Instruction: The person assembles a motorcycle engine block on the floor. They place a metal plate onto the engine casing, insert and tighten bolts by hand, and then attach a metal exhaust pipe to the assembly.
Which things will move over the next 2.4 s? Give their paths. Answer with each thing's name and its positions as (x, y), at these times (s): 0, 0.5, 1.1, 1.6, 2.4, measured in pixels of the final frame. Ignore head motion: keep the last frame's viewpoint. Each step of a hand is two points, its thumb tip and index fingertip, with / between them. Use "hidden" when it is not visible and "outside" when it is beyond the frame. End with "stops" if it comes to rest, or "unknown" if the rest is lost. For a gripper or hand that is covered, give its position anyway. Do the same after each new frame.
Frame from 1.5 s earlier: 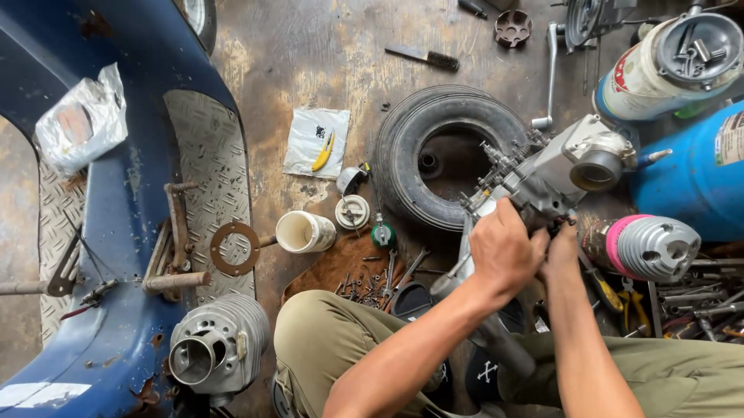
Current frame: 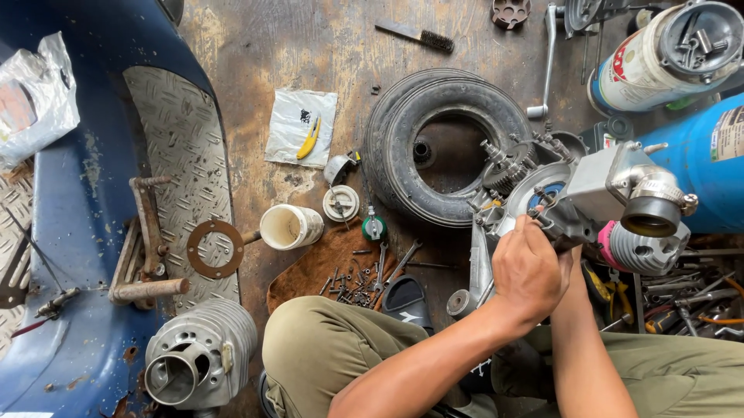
silver motorcycle engine block: (564, 207) (548, 203) (585, 194) (546, 197) (520, 205)
left hand: (568, 245)/(541, 226) (572, 271)/(530, 238) (577, 262)/(544, 225) (522, 261)/(479, 221) (449, 150)/(446, 148)
right hand: (564, 195)/(550, 191) (569, 215)/(554, 213) (594, 223)/(567, 214) (586, 206)/(567, 202) (574, 206)/(553, 191)

